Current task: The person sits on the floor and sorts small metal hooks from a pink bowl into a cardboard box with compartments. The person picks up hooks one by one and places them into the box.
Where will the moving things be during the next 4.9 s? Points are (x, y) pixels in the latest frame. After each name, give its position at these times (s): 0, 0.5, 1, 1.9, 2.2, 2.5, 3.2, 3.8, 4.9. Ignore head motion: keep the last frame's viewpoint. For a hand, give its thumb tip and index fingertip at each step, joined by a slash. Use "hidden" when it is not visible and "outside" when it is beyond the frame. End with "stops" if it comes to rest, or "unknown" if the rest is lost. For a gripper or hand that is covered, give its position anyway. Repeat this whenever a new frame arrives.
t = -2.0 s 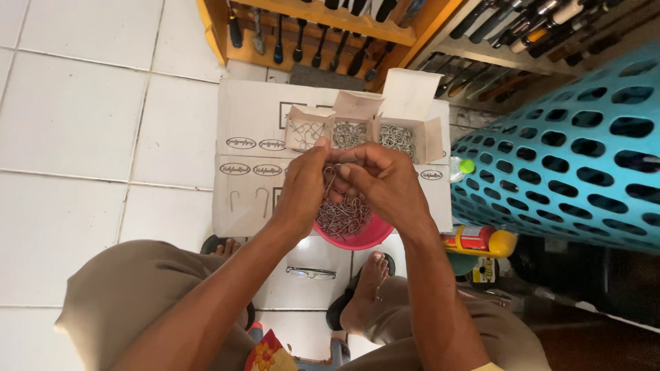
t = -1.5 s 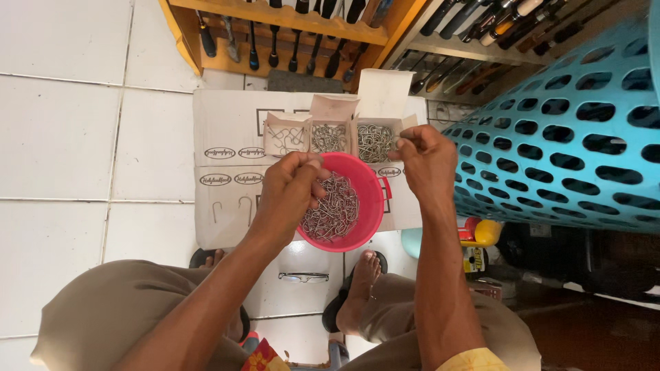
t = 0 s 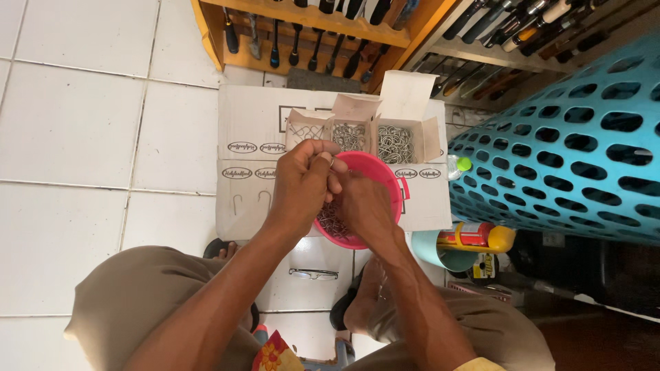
small bunch of metal hooks: hidden hidden (346, 182) (338, 181) (339, 181) (340, 181) (340, 181) hidden (316, 163)
silver metal hook: hidden (348, 170) (354, 192) (345, 188) (345, 188) (346, 188) (345, 188) (386, 132) hidden
left hand: (325, 156)/(340, 151) (313, 138)/(325, 136) (335, 153)/(350, 165) (330, 157)/(348, 167) (331, 157)/(350, 167) (332, 157)/(351, 166) (328, 158)/(348, 167) (317, 171)/(326, 163) (309, 151)/(319, 145)
right hand: (340, 199)/(340, 186) (360, 177)/(350, 178) (365, 192)/(360, 184) (350, 188)/(347, 181) (349, 188)/(346, 180) (346, 188)/(346, 180) (349, 186)/(344, 184) (391, 132)/(388, 126) (347, 201)/(337, 193)

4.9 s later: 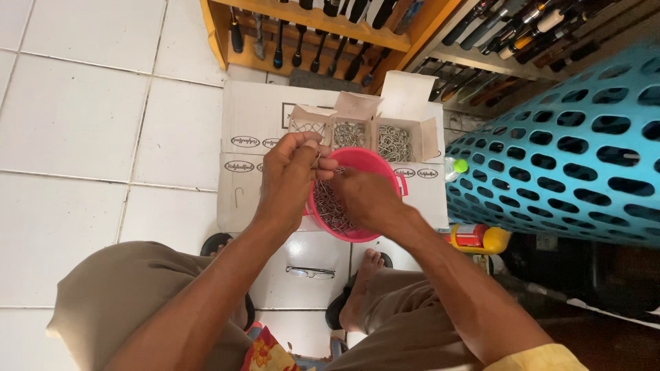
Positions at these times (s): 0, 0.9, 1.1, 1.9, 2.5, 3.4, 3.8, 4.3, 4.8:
silver metal hook: hidden hidden (346, 171) (330, 171) (331, 169) (364, 132) (368, 126) hidden hidden
left hand: (312, 144)/(321, 139) (297, 134)/(319, 140) (296, 134)/(320, 143) (312, 142)/(331, 151) (312, 143)/(331, 152) (310, 162)/(322, 152) stops
right hand: (346, 197)/(337, 189) (347, 192)/(341, 193) (352, 181)/(346, 180) (339, 172)/(336, 180) (338, 168)/(336, 178) (369, 134)/(364, 136) (374, 125)/(370, 123) (336, 201)/(326, 190) (335, 202)/(333, 195)

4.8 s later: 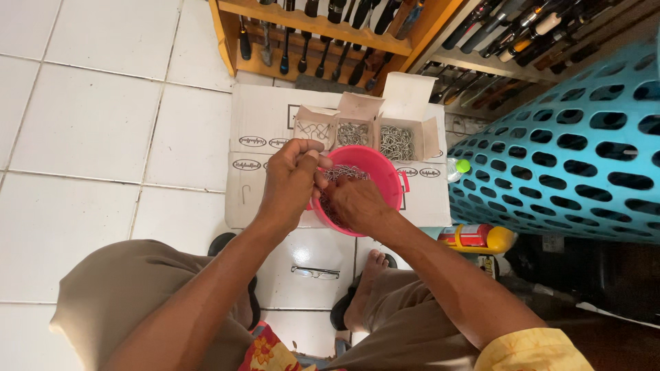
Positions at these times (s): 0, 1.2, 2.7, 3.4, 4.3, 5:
silver metal hook: hidden (355, 174) (337, 174) (407, 131) hidden hidden
left hand: (312, 155)/(324, 151) (328, 157)/(338, 158) (331, 168)/(337, 163) (329, 163)/(337, 161) stops
right hand: (339, 200)/(337, 194) (373, 170)/(363, 173) (348, 179)/(346, 181) (406, 137)/(405, 133) (350, 200)/(345, 192) (356, 191)/(353, 185)

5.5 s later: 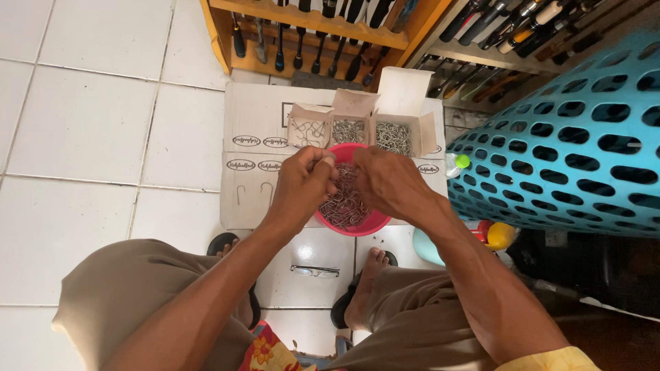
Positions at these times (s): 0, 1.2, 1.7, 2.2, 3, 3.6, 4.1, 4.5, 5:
silver metal hook: hidden (354, 167) (349, 164) (347, 168) (408, 132) hidden hidden hidden hidden
left hand: (329, 163)/(337, 164) (343, 174)/(346, 167) (343, 174)/(348, 173) (324, 148)/(341, 163) (339, 172)/(350, 175) (339, 172)/(351, 173) (330, 164)/(340, 167) stops
right hand: (364, 174)/(361, 177) (372, 166)/(369, 168) (360, 166)/(345, 154) (358, 164)/(349, 164) (412, 136)/(407, 130) (417, 128)/(414, 123) (345, 201)/(336, 189) (347, 196)/(355, 199) (356, 177)/(356, 187)

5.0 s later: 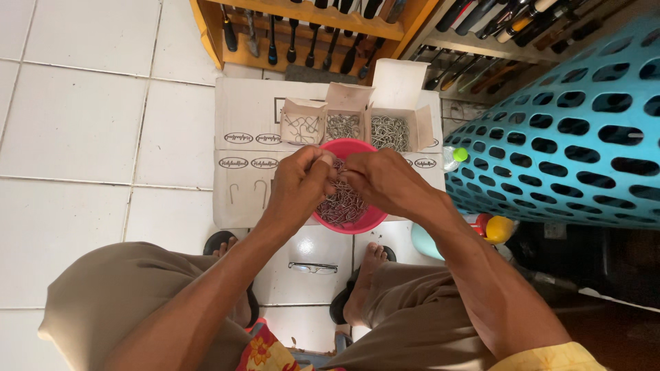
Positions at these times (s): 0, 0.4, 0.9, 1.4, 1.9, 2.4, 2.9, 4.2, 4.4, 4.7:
left hand: (327, 161)/(337, 163) (333, 163)/(342, 165) (339, 170)/(346, 173) (341, 177)/(346, 183) (331, 154)/(343, 170) (328, 155)/(339, 168) (333, 161)/(343, 173) stops
right hand: (351, 174)/(352, 184) (342, 165)/(336, 176) (340, 159)/(330, 163) (349, 160)/(340, 158) (342, 157)/(334, 156) (342, 154)/(333, 153) (340, 158)/(332, 158) stops

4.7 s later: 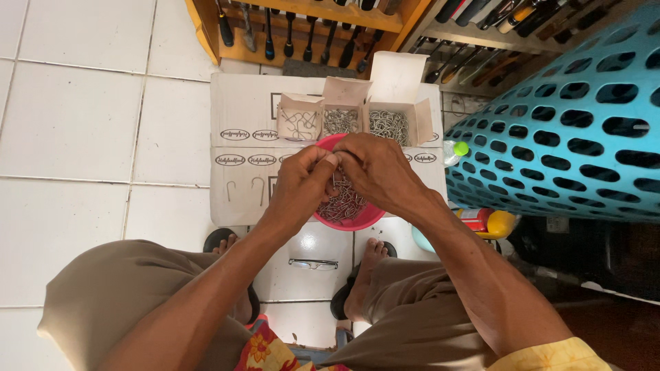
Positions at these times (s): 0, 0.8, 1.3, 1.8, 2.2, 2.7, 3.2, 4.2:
silver metal hook: hidden hidden hidden (329, 161) (337, 152) (411, 112) hidden hidden
left hand: (333, 159)/(342, 166) (331, 158)/(340, 165) (328, 155)/(341, 164) (306, 138)/(332, 154) (331, 159)/(340, 159) (310, 153)/(324, 146) (300, 142)/(314, 135) (262, 129)/(277, 120)
right hand: (340, 156)/(330, 156) (339, 156)/(337, 166) (336, 152)/(329, 159) (343, 149)/(329, 148) (347, 150)/(331, 145) (415, 117)/(408, 114) (411, 111)/(405, 110) (342, 186)/(342, 173)

